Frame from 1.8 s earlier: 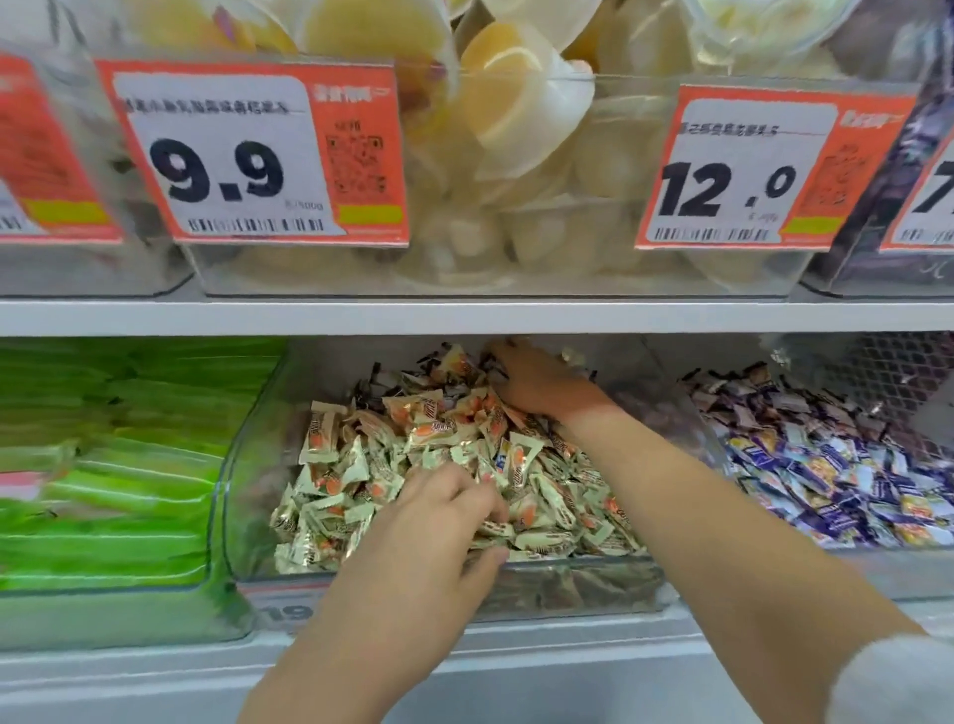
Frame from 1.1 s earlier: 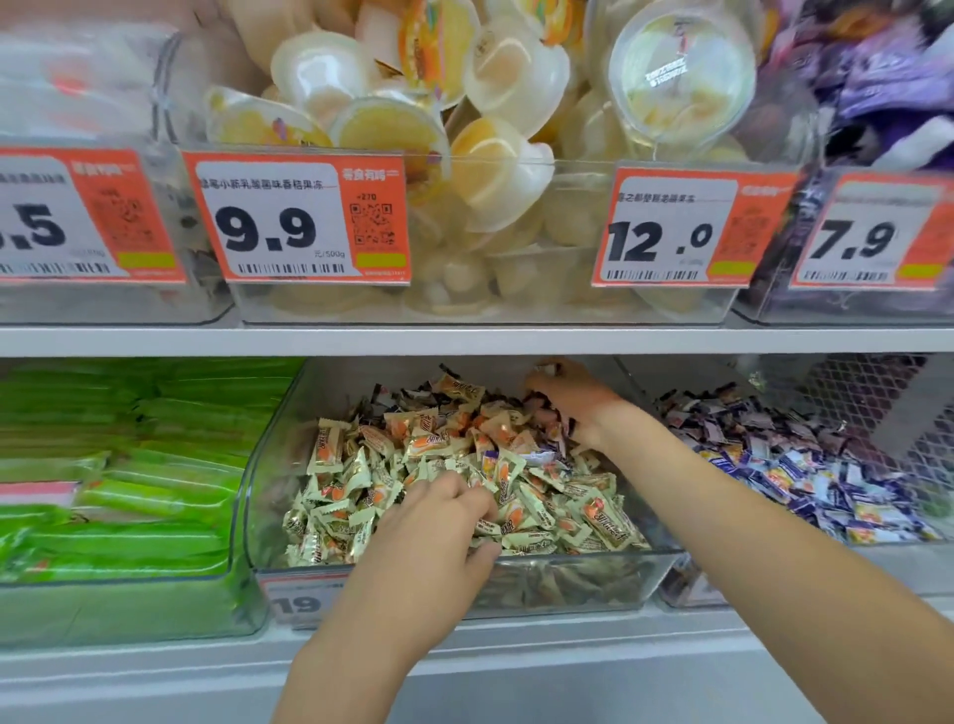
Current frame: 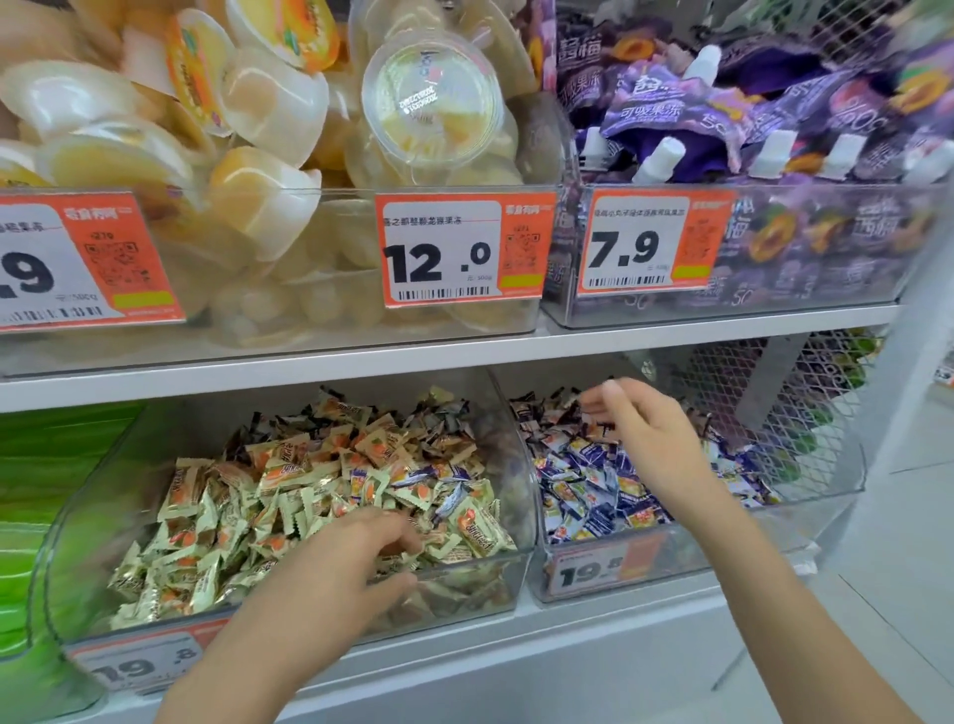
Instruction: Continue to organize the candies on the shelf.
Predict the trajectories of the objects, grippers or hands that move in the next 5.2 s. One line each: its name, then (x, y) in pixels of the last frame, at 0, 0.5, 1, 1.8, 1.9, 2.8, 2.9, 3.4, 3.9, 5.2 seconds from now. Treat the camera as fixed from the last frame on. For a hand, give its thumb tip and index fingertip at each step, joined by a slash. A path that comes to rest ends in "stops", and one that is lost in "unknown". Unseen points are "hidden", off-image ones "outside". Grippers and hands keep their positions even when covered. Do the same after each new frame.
small bunch of purple and white candies: (443, 481) (429, 476) (454, 418) (561, 406) (587, 409) hidden hidden hidden hidden hidden
purple-wrapped candy: hidden hidden (352, 484) (352, 484) (352, 484) (376, 477) (377, 472) hidden hidden hidden
left hand: (429, 570)/(435, 549) (398, 593)/(419, 552) (390, 582)/(408, 542) (395, 574)/(408, 553) (397, 576)/(409, 558) (311, 554)/(326, 550) (312, 554)/(328, 551) (378, 529)/(389, 530) (356, 519)/(367, 520) (339, 481)/(346, 459)
right hand: (603, 381)/(577, 395) (442, 517)/(427, 451) (432, 422)/(424, 424) (525, 398)/(533, 402) (557, 409)/(564, 406) (352, 492)/(357, 475) (355, 488)/(362, 477) (546, 429)/(533, 415) (416, 425)/(438, 405) (380, 454)/(398, 393)

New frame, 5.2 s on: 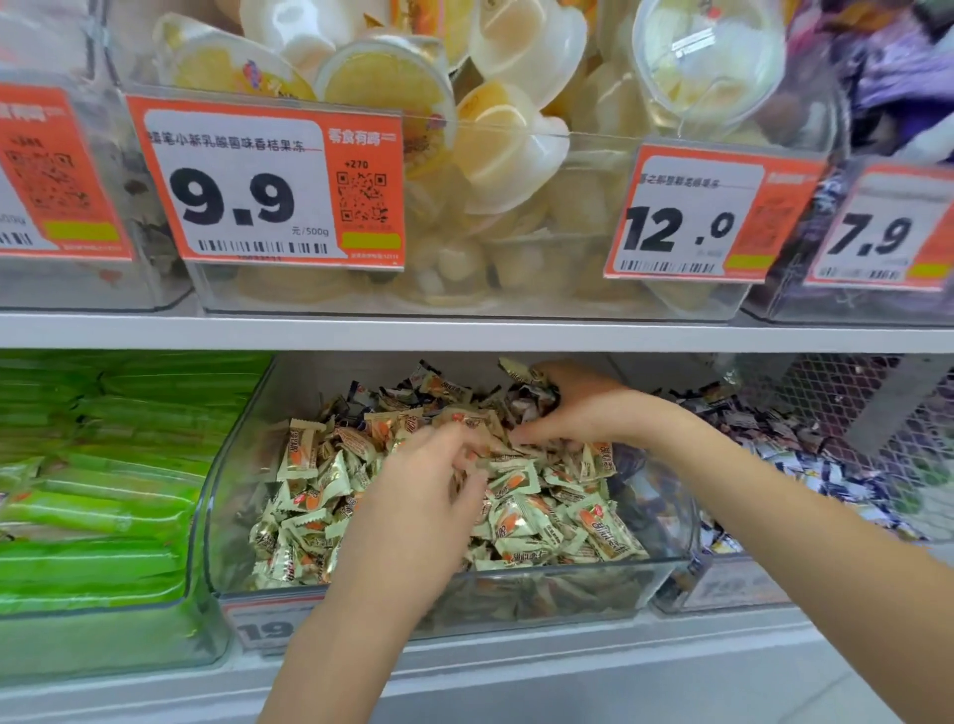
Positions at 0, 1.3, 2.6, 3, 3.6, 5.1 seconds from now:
handful of purple-wrapped candies: (531, 397) (536, 450) hidden hidden hidden hidden
gold-wrapped candy: (516, 369) (501, 412) hidden hidden hidden hidden
purple-wrapped candy: hidden hidden (529, 407) (529, 407) (519, 407) (728, 377)
left hand: (489, 460)/(496, 439) (509, 414)/(489, 424) (489, 439)/(477, 447) (485, 451)/(489, 440) (483, 459)/(491, 423) (482, 441)/(480, 417)
right hand: (503, 437)/(512, 376) (497, 451)/(486, 421) (629, 360)/(623, 360) (549, 393)/(538, 372) (509, 424)/(501, 401) (680, 377)/(680, 393)

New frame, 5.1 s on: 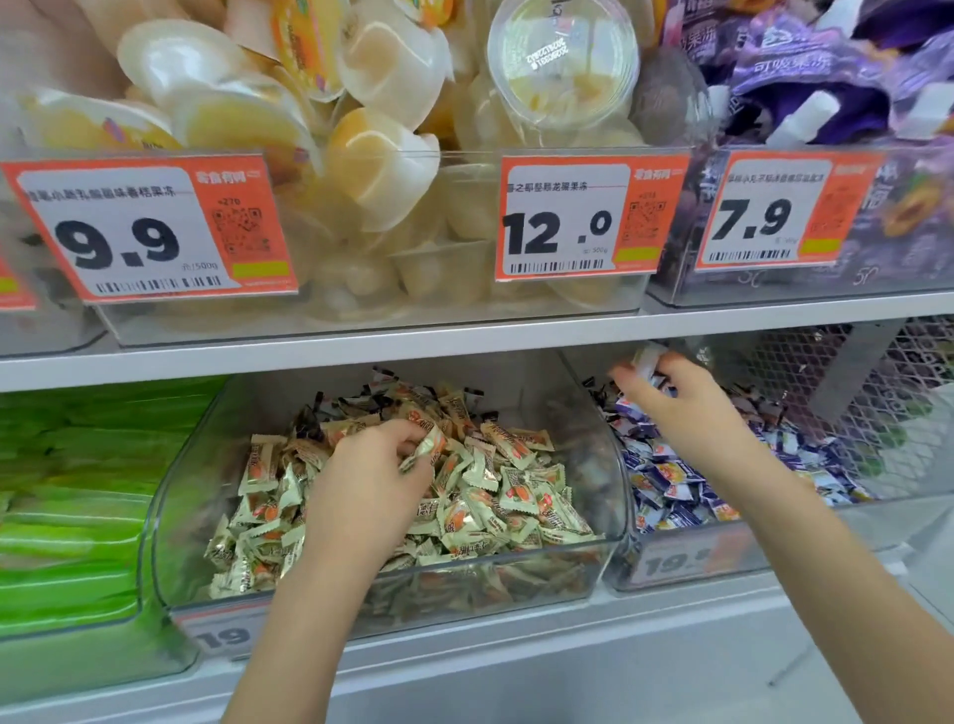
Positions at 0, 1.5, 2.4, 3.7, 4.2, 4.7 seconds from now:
small bunch of purple and white candies: hidden (503, 441) (559, 394) hidden hidden hidden
purple-wrapped candy: hidden hidden hidden hidden (474, 392) (524, 400)
left hand: (425, 442)/(425, 419) (419, 452)/(424, 424) (440, 449)/(451, 432) (484, 438)/(483, 407) (495, 411)/(492, 401) (537, 411)/(542, 407)
right hand: (612, 365)/(618, 380) (544, 488)/(490, 482) (562, 383)/(548, 367) (619, 423)/(593, 405) (620, 417)/(597, 405) (595, 399)/(591, 366)

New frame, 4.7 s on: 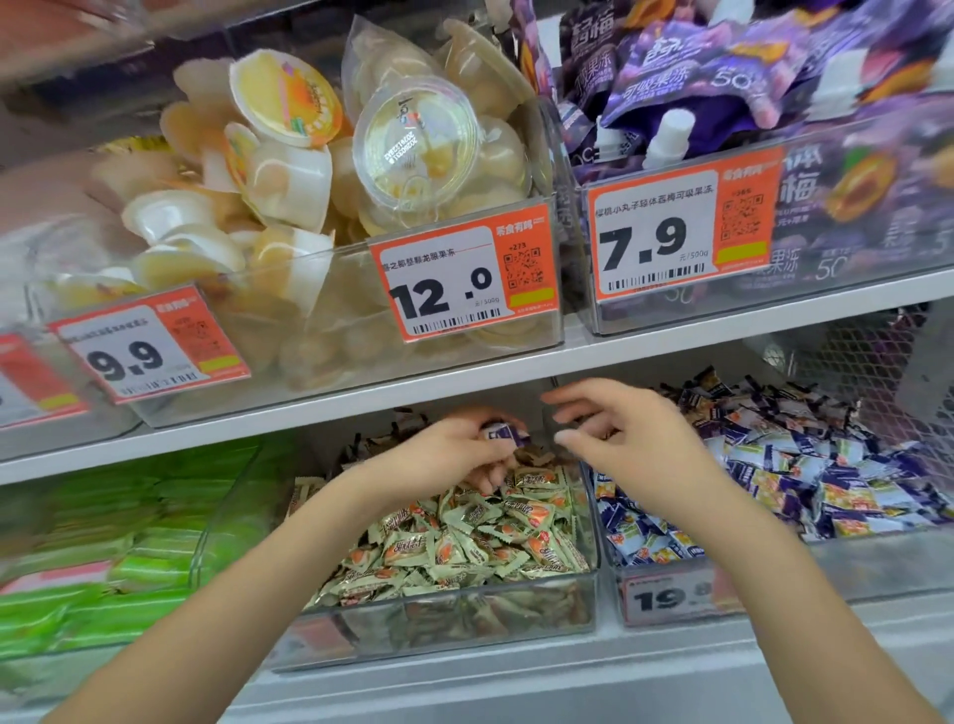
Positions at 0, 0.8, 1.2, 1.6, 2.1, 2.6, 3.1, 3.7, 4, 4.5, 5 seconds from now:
purple-wrapped candy: hidden hidden (485, 455) (509, 443) hidden hidden hidden hidden hidden hidden hidden
purple-wrapped candy: hidden hidden hidden hidden hidden hidden hidden (526, 457) (523, 426) (571, 437) hidden
left hand: (512, 444)/(524, 438) (476, 461)/(489, 421) (508, 467)/(501, 447) (519, 453)/(503, 472) (567, 505)/(555, 460) (501, 485)/(507, 487) (530, 487)/(546, 450) (530, 472)/(529, 459) (532, 438)/(530, 417) (543, 412)/(545, 408) (514, 468)/(516, 449)
right hand: (554, 431)/(537, 400) (636, 424)/(632, 393) (609, 420)/(597, 404) (519, 459)/(504, 419) (599, 420)/(599, 390) (614, 434)/(599, 428) (622, 405)/(600, 400) (587, 416)/(567, 416) (581, 411)/(563, 403) (561, 415)/(584, 418) (622, 410)/(631, 350)

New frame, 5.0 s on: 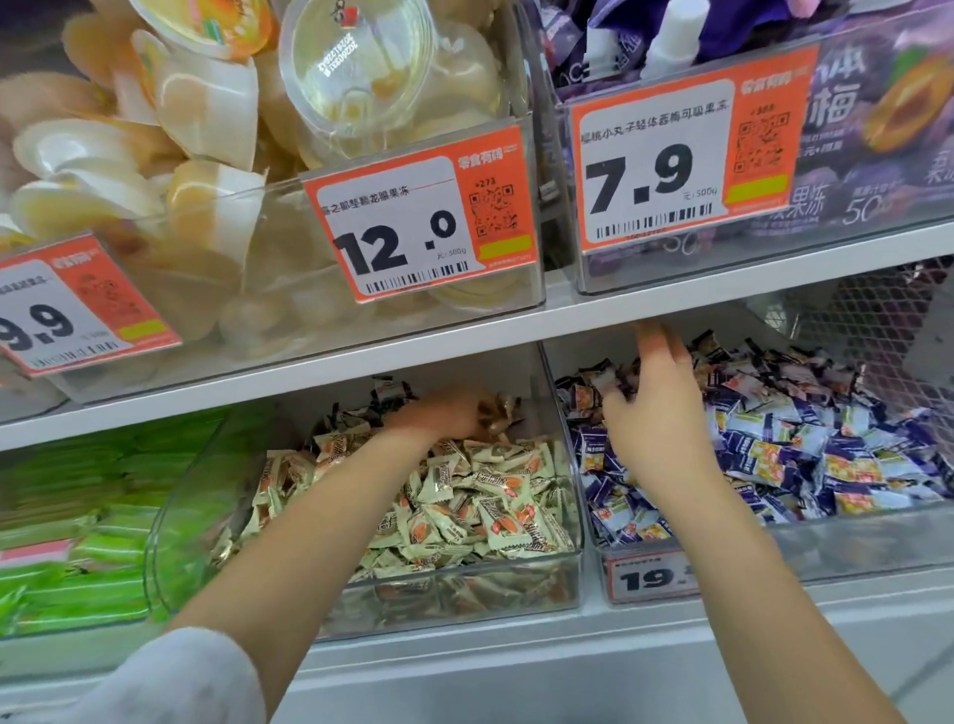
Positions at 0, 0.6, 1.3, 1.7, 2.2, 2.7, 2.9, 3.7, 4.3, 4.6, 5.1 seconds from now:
purple-wrapped candy: hidden hidden (512, 385) (494, 408) (635, 376) (643, 377) (635, 376) hidden hidden hidden hidden
left hand: (499, 438)/(501, 418) (516, 399)/(513, 417) (520, 404)/(519, 392) (502, 419)/(489, 394) (521, 551)/(559, 484) (493, 424)/(502, 401) (500, 425)/(513, 395) (508, 476)/(523, 457) (496, 480)/(518, 422) (497, 557)/(520, 540) (486, 553)/(500, 519)
right hand: (613, 377)/(624, 312) (568, 375)/(569, 335) (595, 379)/(567, 352) (486, 425)/(491, 404) (623, 385)/(608, 349) (633, 382)/(610, 349) (624, 381)/(600, 350) (614, 379)/(586, 353) (607, 383)/(580, 360) (607, 384)/(575, 365) (589, 392)/(564, 382)

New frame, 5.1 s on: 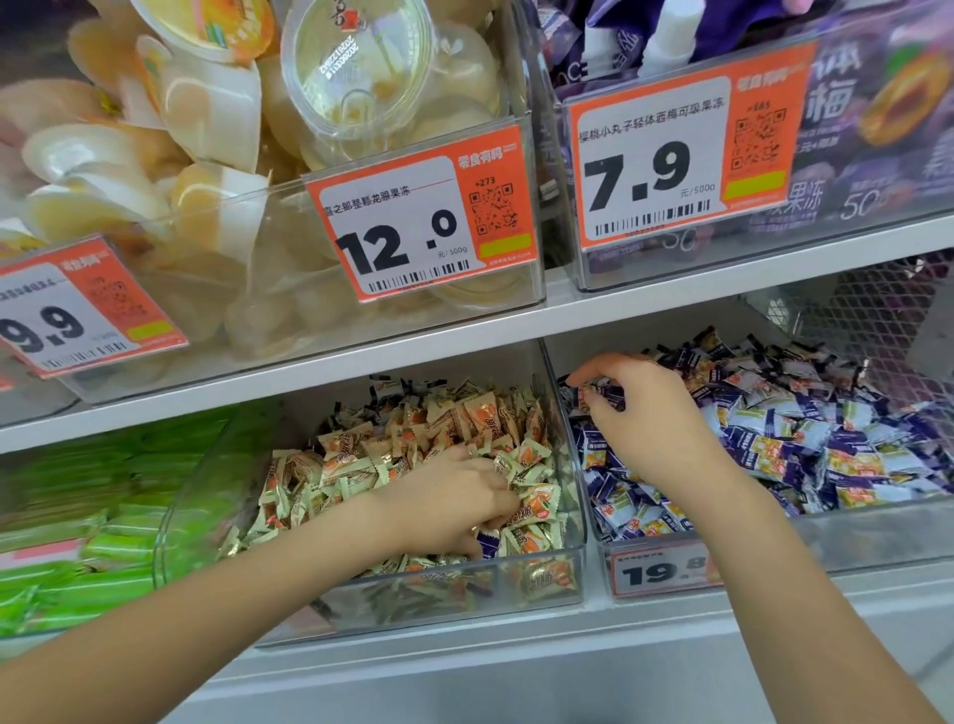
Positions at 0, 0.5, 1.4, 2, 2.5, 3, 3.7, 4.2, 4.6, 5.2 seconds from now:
handful of purple-wrapped candies: hidden hidden hidden hidden (383, 405) (379, 404) (545, 390) hidden hidden hidden
purple-wrapped candy: hidden hidden hidden hidden hidden hidden hidden (421, 478) (421, 478) (497, 405)
left hand: (490, 550)/(504, 516) (507, 537)/(499, 536) (343, 506)/(352, 500) (327, 490)/(345, 465) (332, 495)/(358, 470) (334, 483)/(353, 470) (425, 466)/(435, 434) (438, 512)/(454, 505) (404, 523)/(414, 521) (380, 509)/(396, 508)
right hand: (590, 389)/(565, 380) (590, 398)/(565, 394) (539, 405)/(538, 384) (469, 490)/(485, 495) (378, 429)/(378, 387) (379, 421)/(367, 391) (515, 397)/(510, 371) (646, 396)/(618, 371) (564, 382)/(542, 377) (527, 396)/(510, 391)

